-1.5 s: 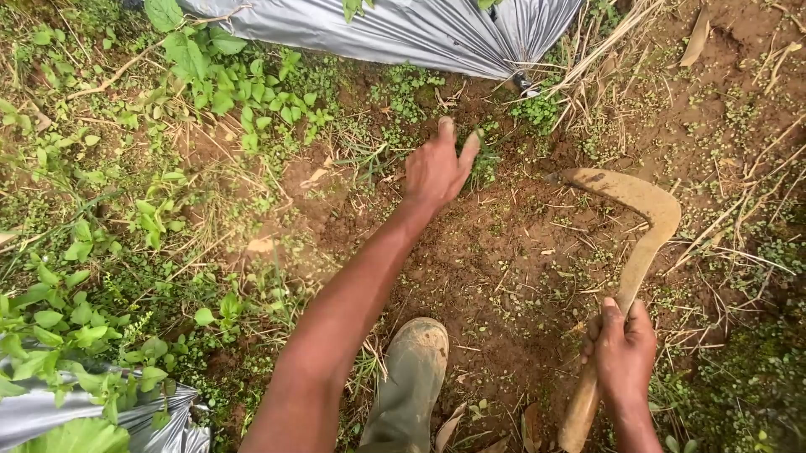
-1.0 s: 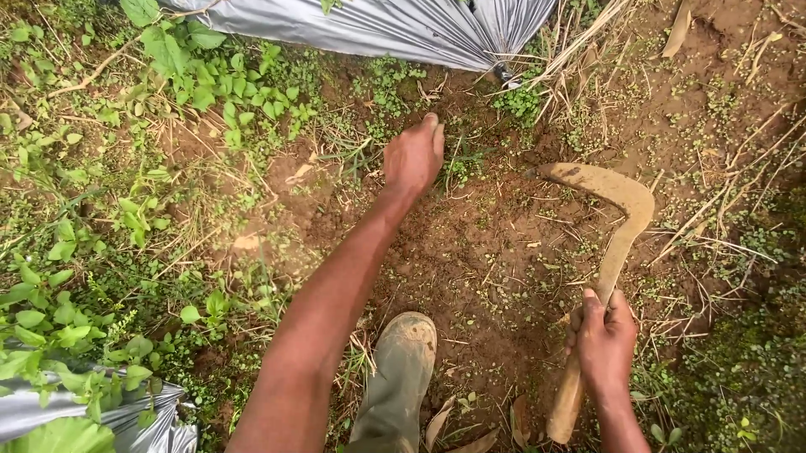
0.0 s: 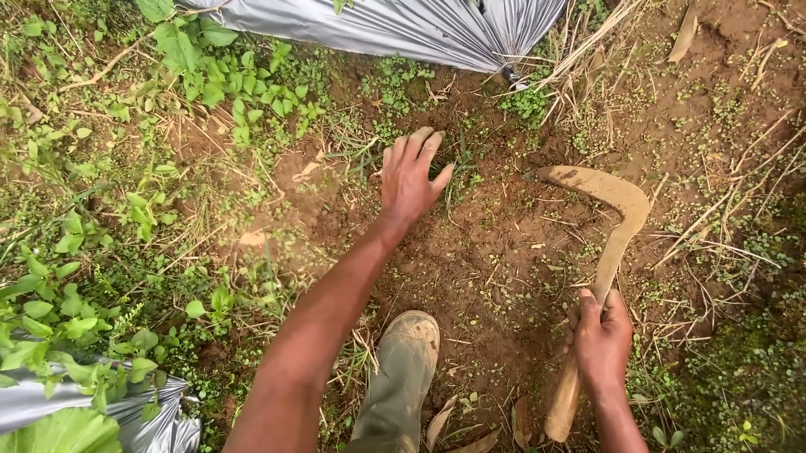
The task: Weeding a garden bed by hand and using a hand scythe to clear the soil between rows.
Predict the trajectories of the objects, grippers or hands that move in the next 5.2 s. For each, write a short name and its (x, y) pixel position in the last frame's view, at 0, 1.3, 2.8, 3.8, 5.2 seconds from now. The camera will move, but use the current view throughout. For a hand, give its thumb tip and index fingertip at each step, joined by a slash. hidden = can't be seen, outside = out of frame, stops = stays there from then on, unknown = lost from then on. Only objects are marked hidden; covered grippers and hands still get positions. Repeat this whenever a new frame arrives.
sickle with wooden handle: (609, 260) (607, 255) (543, 220) (492, 194) (447, 255)
tuft of green grass: (462, 164) (462, 164) (462, 164) (462, 164) (421, 233)
left hand: (455, 167)/(439, 131) (416, 99)/(388, 77) (386, 149)/(382, 158) (389, 163)/(385, 170) (389, 212)/(380, 202)
right hand: (588, 295)/(583, 305) (582, 296)/(577, 304) (522, 261)/(518, 266) (470, 231)/(467, 231) (445, 293)/(446, 293)

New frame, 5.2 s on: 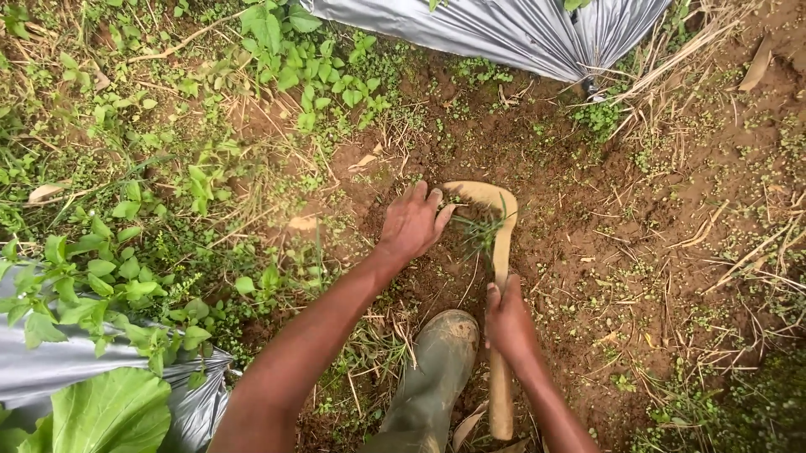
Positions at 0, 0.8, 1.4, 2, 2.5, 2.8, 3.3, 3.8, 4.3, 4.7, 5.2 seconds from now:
sickle with wooden handle: (501, 255) (626, 304) (619, 292) (616, 277) stops
tuft of green grass: (482, 230) hidden hidden (414, 273) stops
left hand: (447, 208)/(435, 197) (488, 268)/(505, 242) (438, 244)/(421, 220) (467, 103)/(442, 78) (460, 124)/(441, 133) (458, 201)/(439, 225) (417, 176)/(458, 142) (444, 209)/(433, 224) (466, 250)/(476, 223) (462, 266)/(463, 248) (609, 141)/(673, 89)
right hand: (497, 292)/(495, 293) (609, 338)/(602, 330) (604, 325)/(596, 325) (602, 311)/(590, 317) (603, 311)/(593, 317) (602, 311)/(593, 315) (605, 311)/(594, 316) (605, 311)/(593, 315) (605, 313)/(596, 322) (604, 313)/(593, 319) (607, 311)/(597, 308)

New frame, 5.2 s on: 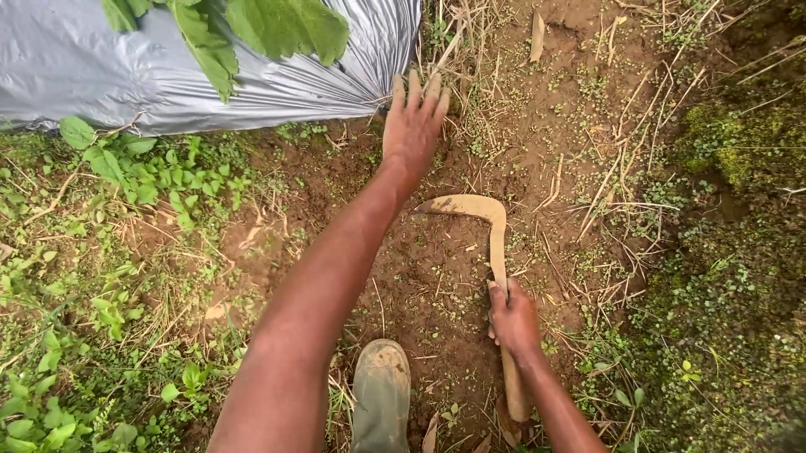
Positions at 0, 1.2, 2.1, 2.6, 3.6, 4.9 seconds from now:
sickle with wooden handle: (497, 257) (499, 199) (546, 230) stops
bunch of dry straw: (451, 60) (426, 115) (411, 189) (411, 189) (427, 191) (421, 216)
left hand: (425, 148)/(449, 91) (417, 158)/(417, 162) (403, 142)/(418, 129) (411, 87)/(409, 101) (428, 162)/(423, 169) (405, 127)/(397, 128)
right hand: (495, 289)/(490, 289) (485, 234)/(483, 230) (529, 263)/(525, 260) (526, 255)/(523, 258) stops

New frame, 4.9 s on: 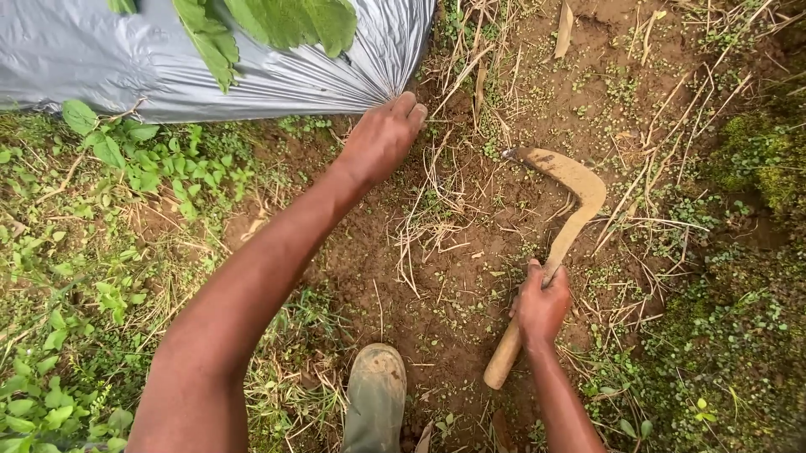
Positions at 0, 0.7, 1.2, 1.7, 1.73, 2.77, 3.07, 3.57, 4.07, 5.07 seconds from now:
sickle with wooden handle: (564, 240) (565, 241) (563, 244) (561, 247) (560, 248) (553, 244) (551, 226) (509, 159) (460, 80) outside
bunch of dry straw: (428, 220) (428, 220) (443, 226) (418, 242) (413, 249) (294, 329) (302, 327) stops
left hand: (417, 125)/(409, 125) (432, 131)/(427, 132) (440, 198)/(442, 190) (429, 237)/(438, 223) (417, 243)/(425, 229) (294, 327)/(285, 292) (294, 321)/(291, 285) (273, 318)/(286, 288) (280, 329)/(281, 290) (238, 297)/(244, 284)
right hand: (538, 268)/(532, 277) (540, 270)/(534, 280) (538, 268)/(534, 279) (540, 267)/(535, 274) (540, 266)/(535, 274) (538, 268)/(527, 273) (537, 250)/(532, 264) unknown

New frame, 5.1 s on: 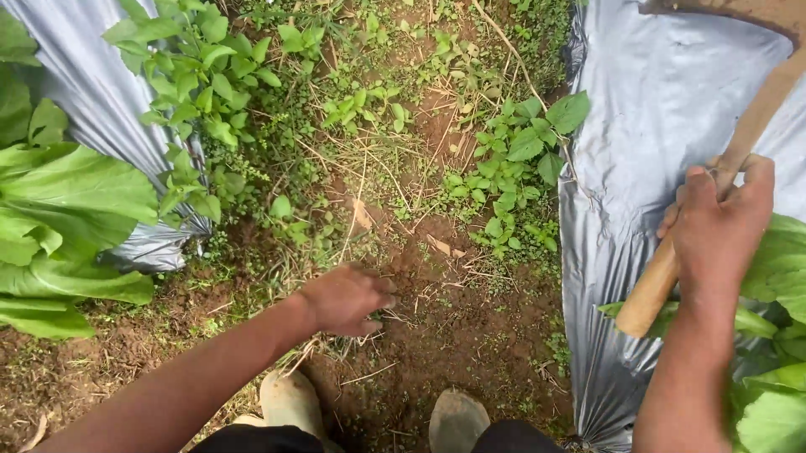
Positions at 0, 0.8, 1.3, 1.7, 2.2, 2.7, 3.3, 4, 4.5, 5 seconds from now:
sickle with wooden handle: (753, 123) (760, 148) (761, 144) (765, 138) (763, 138) (752, 143) (753, 150) (745, 153) (751, 146) (751, 145)
large broadleaf weed: (535, 136) (535, 136) (509, 108) (486, 143) (496, 154) (369, 226) (395, 212) stops
left hand: (381, 325)/(391, 302) (557, 237)/(564, 193) (540, 199)/(553, 117) (490, 171)/(518, 136) (501, 178)/(501, 168) (405, 229)/(401, 222) (478, 243)/(494, 227) (483, 206)/(461, 167) (472, 195)/(477, 173) (422, 201)/(410, 217)

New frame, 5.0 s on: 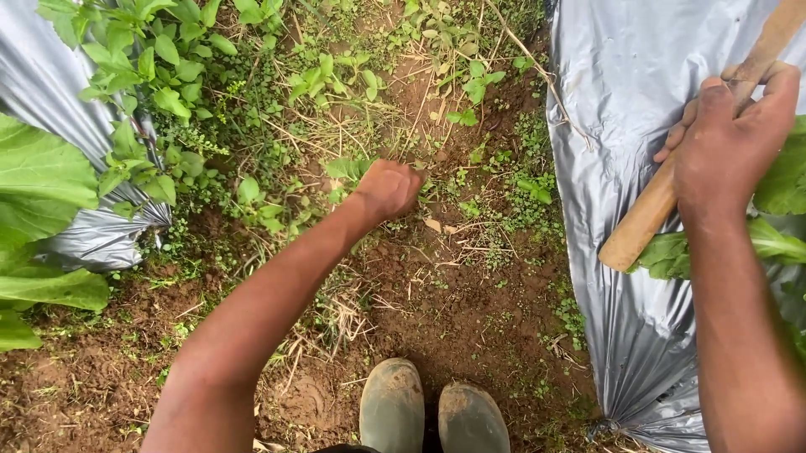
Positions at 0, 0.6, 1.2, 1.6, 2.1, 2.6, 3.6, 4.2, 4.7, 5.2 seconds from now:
sickle with wooden handle: (769, 44) (762, 55) (544, 167) (478, 228) (464, 240) (465, 243) (429, 281) (415, 284) (421, 267) (419, 300)
large broadleaf weed: (348, 172) (332, 195) (314, 201) (289, 212) (200, 289) stops
small leafy weed clump: (343, 195) (348, 204) (313, 213) hidden hidden hidden hidden hidden hidden hidden
left hand: (405, 179)/(394, 198) (416, 202)/(417, 159) (397, 188)/(382, 199) (359, 222)/(345, 227) (386, 228)/(384, 202) (387, 233)/(385, 211) (384, 241)/(380, 224) (365, 269)/(361, 246) (350, 256)/(337, 245) (358, 274)/(350, 277)
right hand: (720, 83)/(733, 85) (720, 97)/(729, 100) (527, 233)/(526, 215) (469, 269)/(467, 260) (454, 279)/(453, 272) (449, 284)/(448, 277) (426, 328)/(426, 325) (421, 322)/(421, 313) (427, 310)/(431, 302) (423, 345)/(429, 333)

